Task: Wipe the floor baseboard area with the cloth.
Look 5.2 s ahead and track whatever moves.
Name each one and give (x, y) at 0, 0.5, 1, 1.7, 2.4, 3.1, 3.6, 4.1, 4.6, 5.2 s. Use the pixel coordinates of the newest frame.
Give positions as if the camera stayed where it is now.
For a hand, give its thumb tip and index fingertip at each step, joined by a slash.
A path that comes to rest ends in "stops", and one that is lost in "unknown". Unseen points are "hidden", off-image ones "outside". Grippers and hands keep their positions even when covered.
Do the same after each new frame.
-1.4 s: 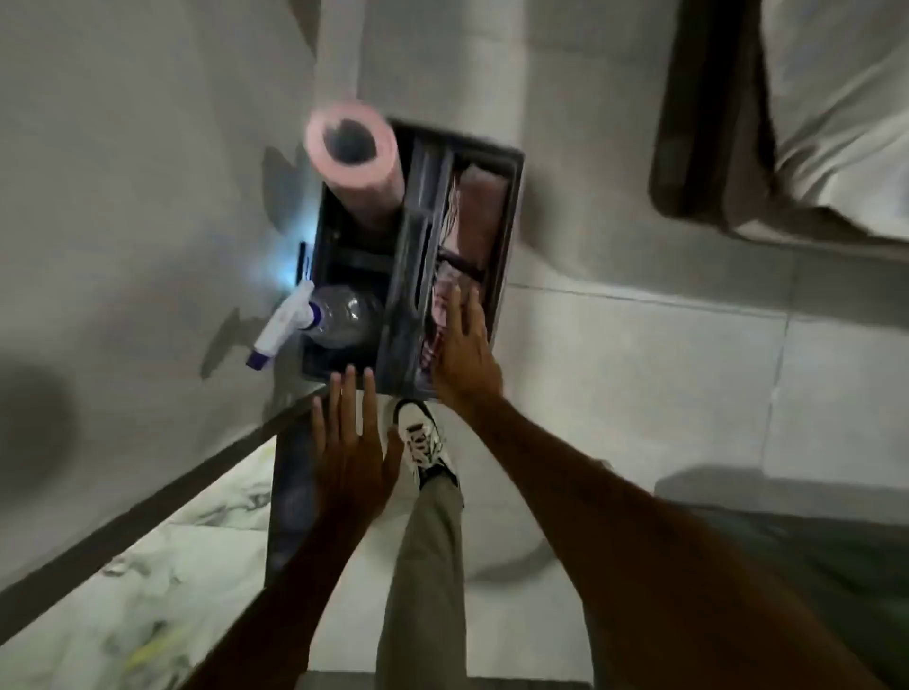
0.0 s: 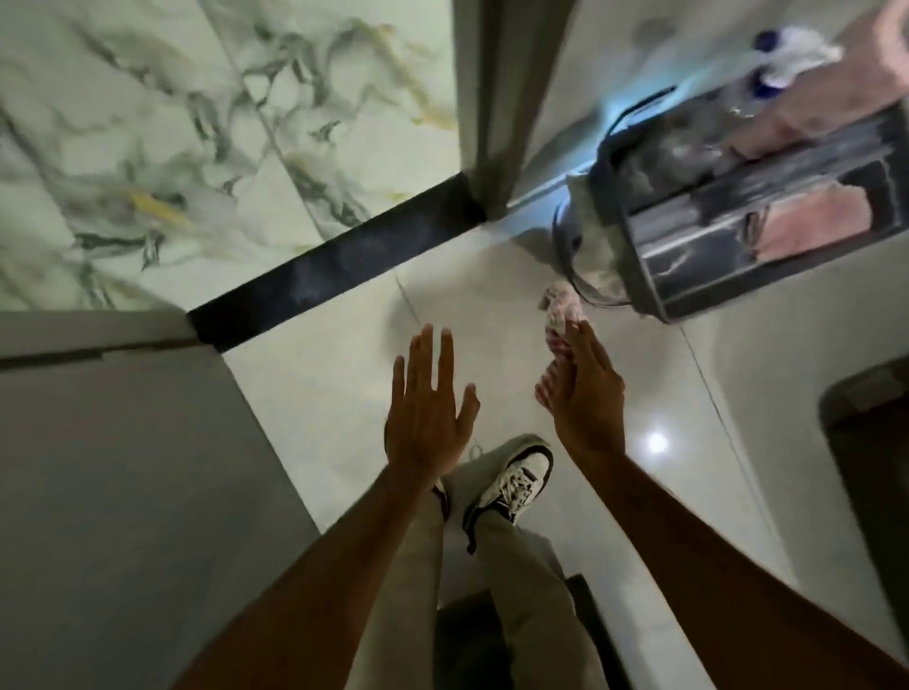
pink and white striped cloth: (561, 327) (436, 269) (451, 215) (424, 195) (403, 230) (398, 256) (333, 260) (289, 260) (298, 251) (263, 271)
left hand: (472, 384)/(443, 333) (380, 352)/(359, 325) (407, 307)/(397, 282) (406, 308)/(396, 282) (402, 308)/(393, 282) (364, 330)/(354, 306) (351, 329)/(334, 308) (337, 326)/(313, 315) (307, 353)/(285, 345) (298, 357)/(276, 350)
right hand: (551, 356)/(563, 322) (438, 271)/(444, 263) (441, 236)/(444, 218) (417, 217)/(422, 190) (402, 257)/(400, 234) (399, 286)/(394, 264) (343, 287)/(331, 266) (295, 282)/(284, 259) (305, 276)/(296, 252) (273, 292)/(260, 270)

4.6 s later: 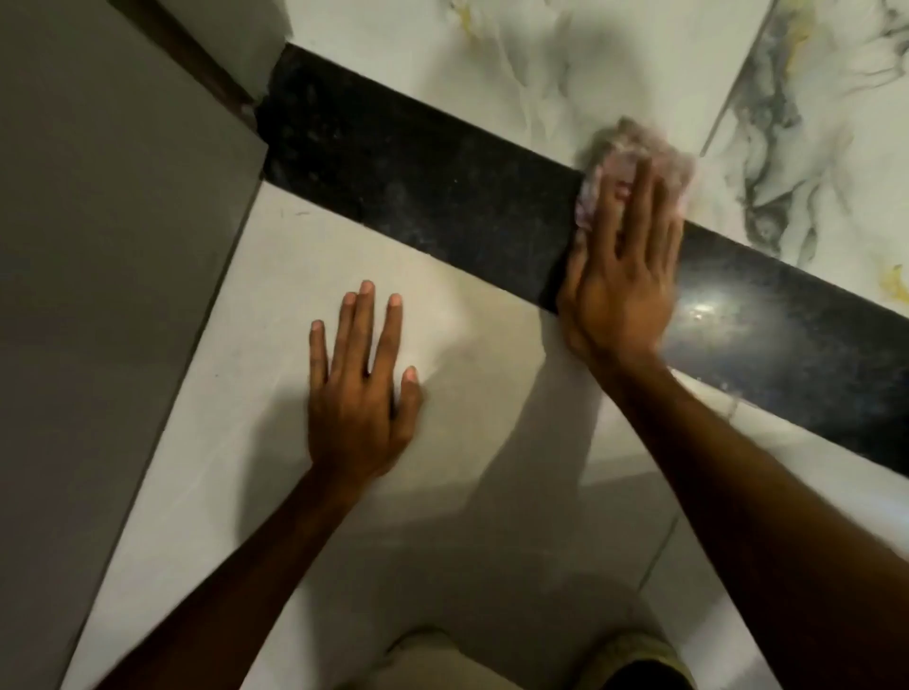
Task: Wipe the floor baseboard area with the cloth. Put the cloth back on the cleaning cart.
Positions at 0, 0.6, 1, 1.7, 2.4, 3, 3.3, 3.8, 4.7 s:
pink and white striped cloth: (633, 174) (521, 130) (477, 178) (514, 153) (801, 247) outside outside outside outside
left hand: (409, 361)/(386, 300) (386, 349)/(360, 292) (388, 353)/(351, 292) (393, 354)/(351, 295) (561, 415)/(570, 338) (653, 458)/(686, 387) (653, 463)/(680, 387) (655, 462)/(678, 389) unknown
right hand: (579, 230)/(617, 169) (486, 191)/(514, 121) (460, 249)/(461, 180) (495, 233)/(510, 153) (744, 276)/(802, 219) (898, 378)/outside outside (892, 507)/outside unknown

